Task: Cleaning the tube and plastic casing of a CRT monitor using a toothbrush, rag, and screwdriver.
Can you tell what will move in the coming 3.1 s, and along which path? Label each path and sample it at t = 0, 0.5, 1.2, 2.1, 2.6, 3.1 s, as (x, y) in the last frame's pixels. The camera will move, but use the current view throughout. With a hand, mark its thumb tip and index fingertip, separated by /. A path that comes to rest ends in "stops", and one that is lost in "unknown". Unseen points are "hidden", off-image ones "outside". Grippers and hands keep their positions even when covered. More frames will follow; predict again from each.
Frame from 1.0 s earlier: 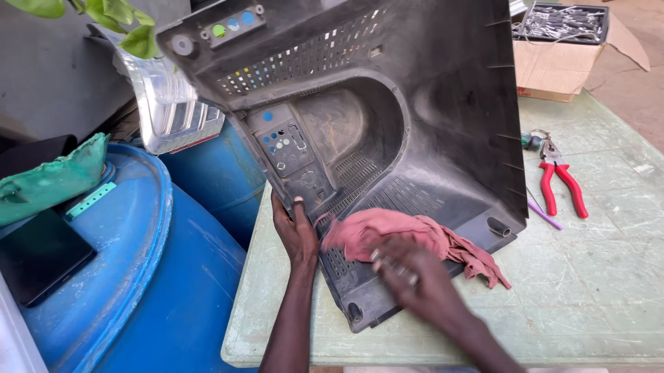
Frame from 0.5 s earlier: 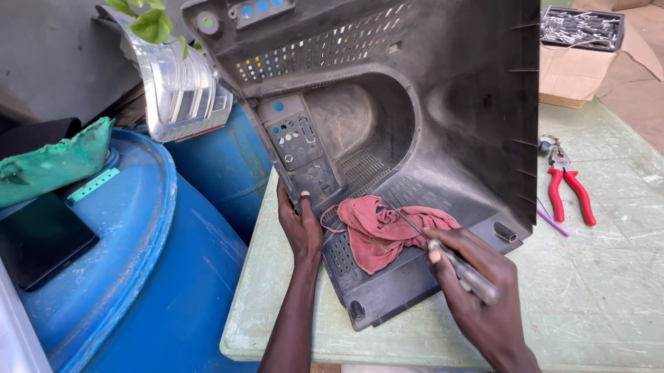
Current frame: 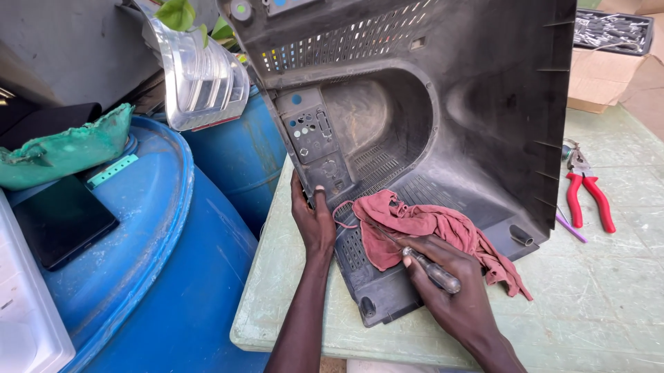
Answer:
black plastic CRT monitor casing: (415, 130) (411, 131) (412, 136) (412, 139) (405, 141) (399, 140)
pink rag: (425, 228) (421, 228) (438, 194) (440, 192) (454, 193) (475, 191)
screwdriver with clear handle: (420, 262) (406, 270) (447, 243) (464, 233) (465, 250) (527, 219)
right hand: (407, 262)/(401, 238) (397, 269)/(388, 247) (431, 242)/(425, 216) (451, 232)/(441, 210) (450, 246)/(444, 213) (504, 220)/(496, 186)

